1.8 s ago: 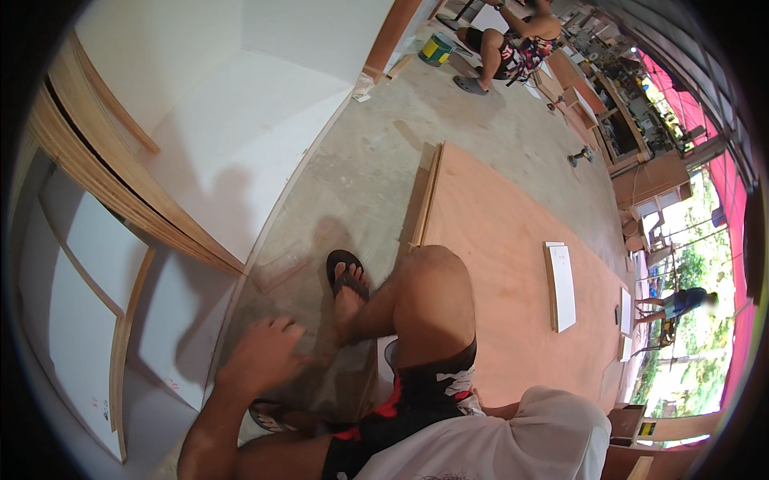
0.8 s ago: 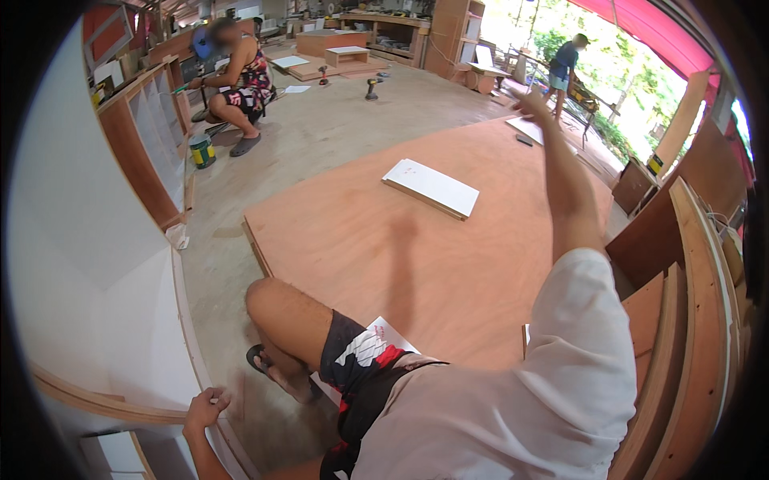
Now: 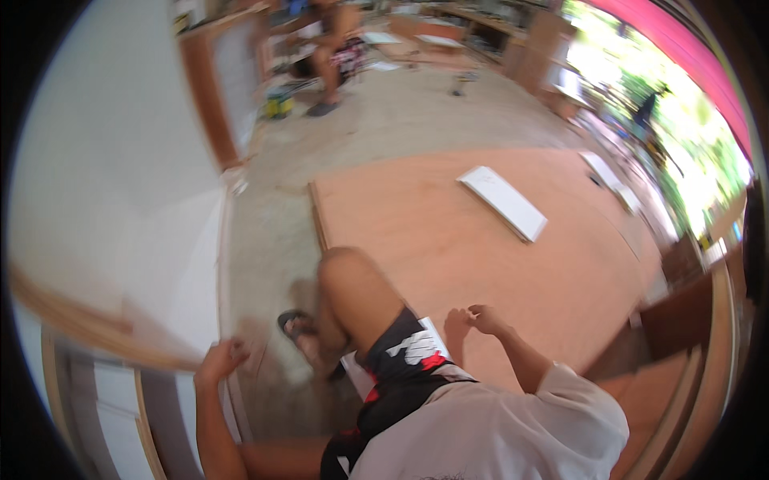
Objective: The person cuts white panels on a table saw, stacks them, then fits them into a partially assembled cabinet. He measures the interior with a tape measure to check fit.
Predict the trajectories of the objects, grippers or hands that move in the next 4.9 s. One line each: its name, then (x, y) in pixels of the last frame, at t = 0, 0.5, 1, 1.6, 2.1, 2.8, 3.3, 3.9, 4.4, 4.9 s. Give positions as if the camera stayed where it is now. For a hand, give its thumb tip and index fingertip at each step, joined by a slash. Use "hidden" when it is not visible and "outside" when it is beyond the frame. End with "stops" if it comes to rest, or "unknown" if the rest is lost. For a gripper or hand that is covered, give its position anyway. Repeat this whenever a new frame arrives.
right hand: (462, 322)/(470, 310) (608, 252)/(585, 197) (638, 281)/(632, 237) (451, 169)/(448, 154) (503, 218)/(500, 221) (513, 205)/(511, 206) (522, 218)/(520, 219) (517, 242)/(515, 243) (528, 269)/(526, 270) (539, 222)/(537, 223)

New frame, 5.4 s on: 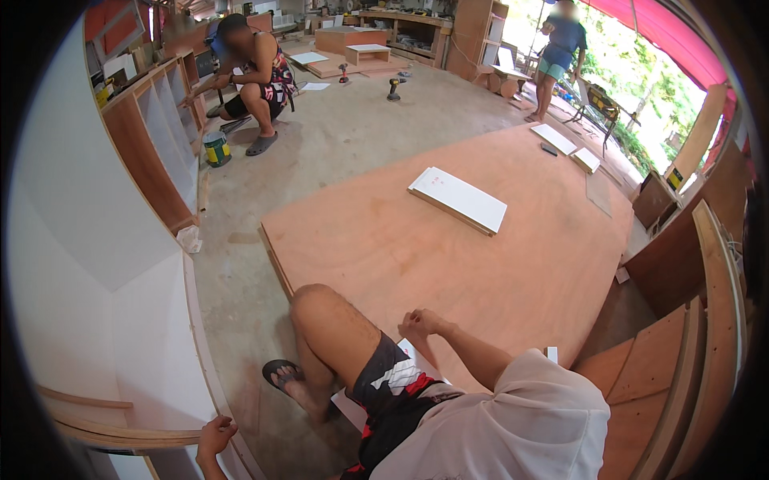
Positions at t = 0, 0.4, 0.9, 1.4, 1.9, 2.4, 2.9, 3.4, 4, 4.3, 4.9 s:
left hand: (236, 428)/(228, 420) (235, 427)/(229, 419) (236, 424)/(231, 417) (233, 426)/(228, 419) (233, 425)/(227, 417) (235, 424)/(229, 417) (235, 420)/(230, 415) (235, 410)/(227, 403) (230, 424)/(222, 418) (227, 421)/(221, 418) (229, 413)/(221, 409)
right hand: (404, 325)/(411, 320) (396, 344)/(402, 344) (398, 346)/(406, 344) (396, 345)/(404, 344) (401, 343)/(406, 338) (402, 344)/(404, 340) (422, 323)/(424, 322) (503, 240)/(497, 244) (470, 244)/(465, 249) (498, 181)/(489, 187) (552, 119)/(533, 121)

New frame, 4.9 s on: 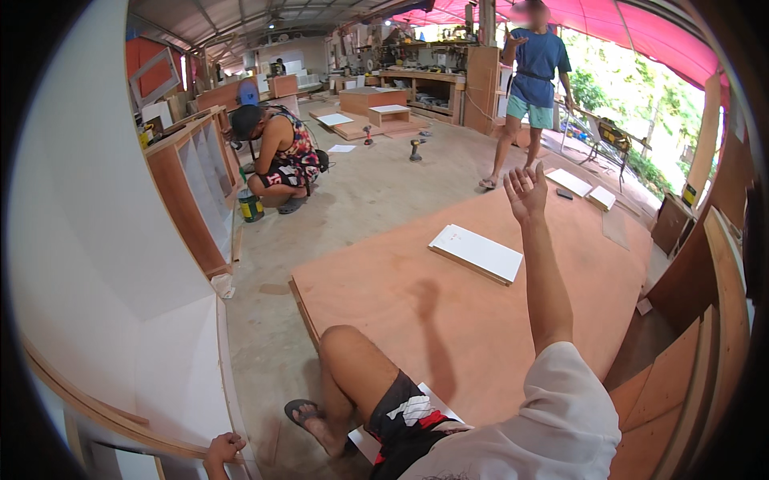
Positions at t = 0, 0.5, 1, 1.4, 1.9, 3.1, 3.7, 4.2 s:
yellow and black tape measure: hidden (486, 110) (486, 110) (492, 124) (433, 226) outside outside outside
left hand: (244, 443)/(236, 440) (241, 447)/(234, 445) (242, 446)/(232, 442) (240, 445)/(233, 441) (244, 445)/(236, 441) outside outside outside
right hand: (540, 164)/(526, 169) (516, 149)/(504, 156) (511, 117)/(502, 122) (515, 112)/(493, 108) (431, 206)/(428, 213) outside outside outside

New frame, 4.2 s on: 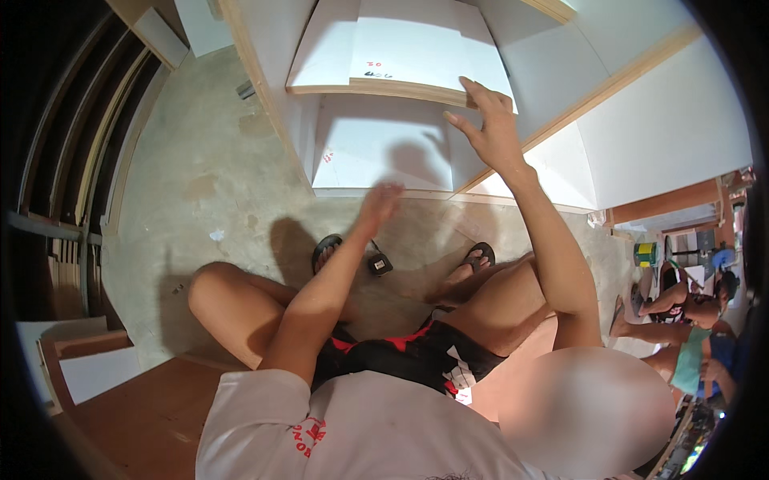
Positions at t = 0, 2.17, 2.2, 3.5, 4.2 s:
narrow white panel with red and black markings: (406, 42) (404, 44) (401, 47) (402, 8) (408, 14)
wide white shelf panel: (327, 50) (337, 30) (334, 32) (334, 16) (339, 9)
left hand: (401, 191)/(396, 187) (331, 46)/(337, 59) (330, 46)/(337, 59) (352, 45)/(349, 59) (365, 35)/(344, 40)
right hand: (450, 116)/(462, 83) (441, 73)/(466, 55) (441, 75)/(466, 58) (459, 58)/(473, 60) (434, 40)/(456, 45)

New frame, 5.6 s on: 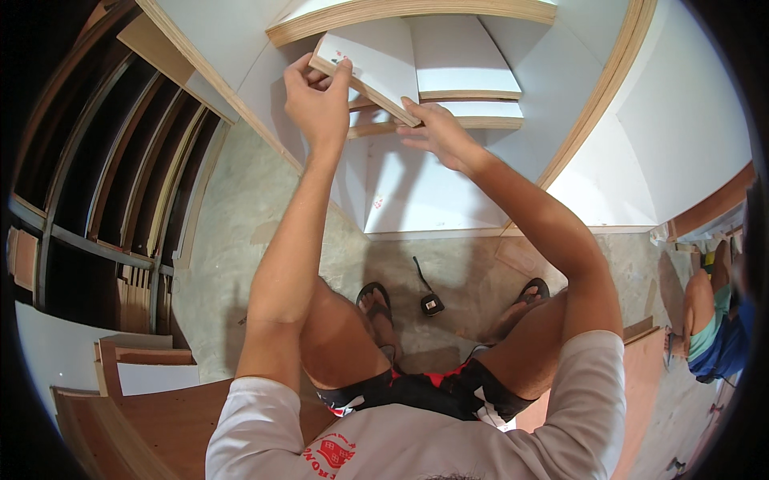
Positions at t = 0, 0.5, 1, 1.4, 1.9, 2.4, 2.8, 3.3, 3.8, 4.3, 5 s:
yellow and black tape measure: (431, 305) (431, 305) (431, 305) (431, 305) (431, 305) (431, 305) (431, 305) (433, 306) (487, 266) (437, 253) (230, 257)
narrow white panel with red and black markings: (373, 62) (393, 81) (404, 101) (440, 155) (505, 58) (667, 358) (613, 391) (592, 401) stops
left hand: (346, 63)/(314, 61) (351, 119)/(358, 126) (363, 136)/(370, 139) (411, 228)/(415, 200) (499, 165)/(495, 125) (463, 245)/(465, 234) (417, 300)/(427, 277) (424, 317)/(437, 300) (493, 272)/(498, 261) (468, 250)/(464, 226) (256, 257)/(262, 248)
right hand: (404, 100)/(404, 112) (437, 99)/(432, 105) (452, 130)/(447, 128) (508, 271)/(504, 225) (610, 206)/(612, 201) (640, 395)/(644, 396) (595, 434)/(577, 431) (619, 418)/(620, 429) (527, 248)/(527, 235) (469, 244)/(473, 235) (522, 224)/(524, 220)

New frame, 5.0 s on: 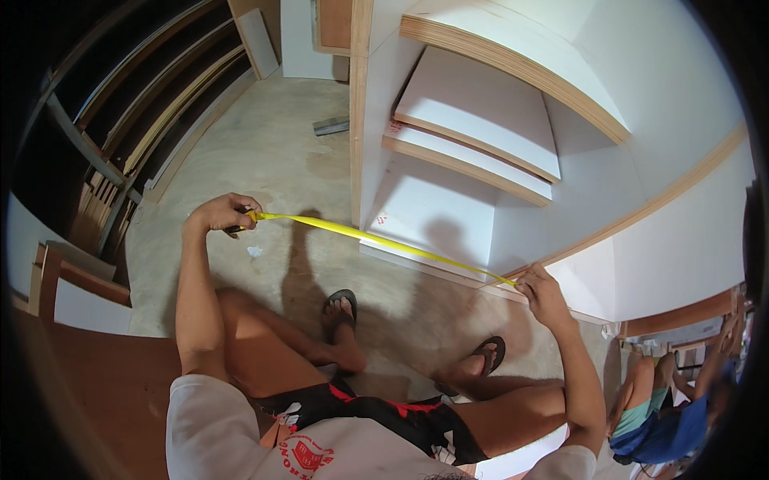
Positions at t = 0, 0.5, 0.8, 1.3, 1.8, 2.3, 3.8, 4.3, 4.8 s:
yellow and black tape measure: (243, 220) (321, 246) (379, 290) (351, 266) (340, 222) (352, 211) (336, 311) (351, 313) (363, 313)
left hand: (251, 227)/(258, 218) (344, 251)/(352, 245) (405, 292)/(411, 283) (373, 260)/(379, 261) (358, 212)/(360, 207) (372, 206)/(369, 202) (338, 312)/(334, 312) (345, 310)/(343, 308) (346, 308)/(343, 306)
right hand: (518, 288)/(521, 285) (461, 266)/(453, 269) (459, 241)/(441, 248) (539, 164)/(521, 168) (436, 112)/(440, 115) (429, 99)/(432, 98) (416, 95)/(413, 108) (409, 102)/(402, 105) (414, 104)/(406, 108)

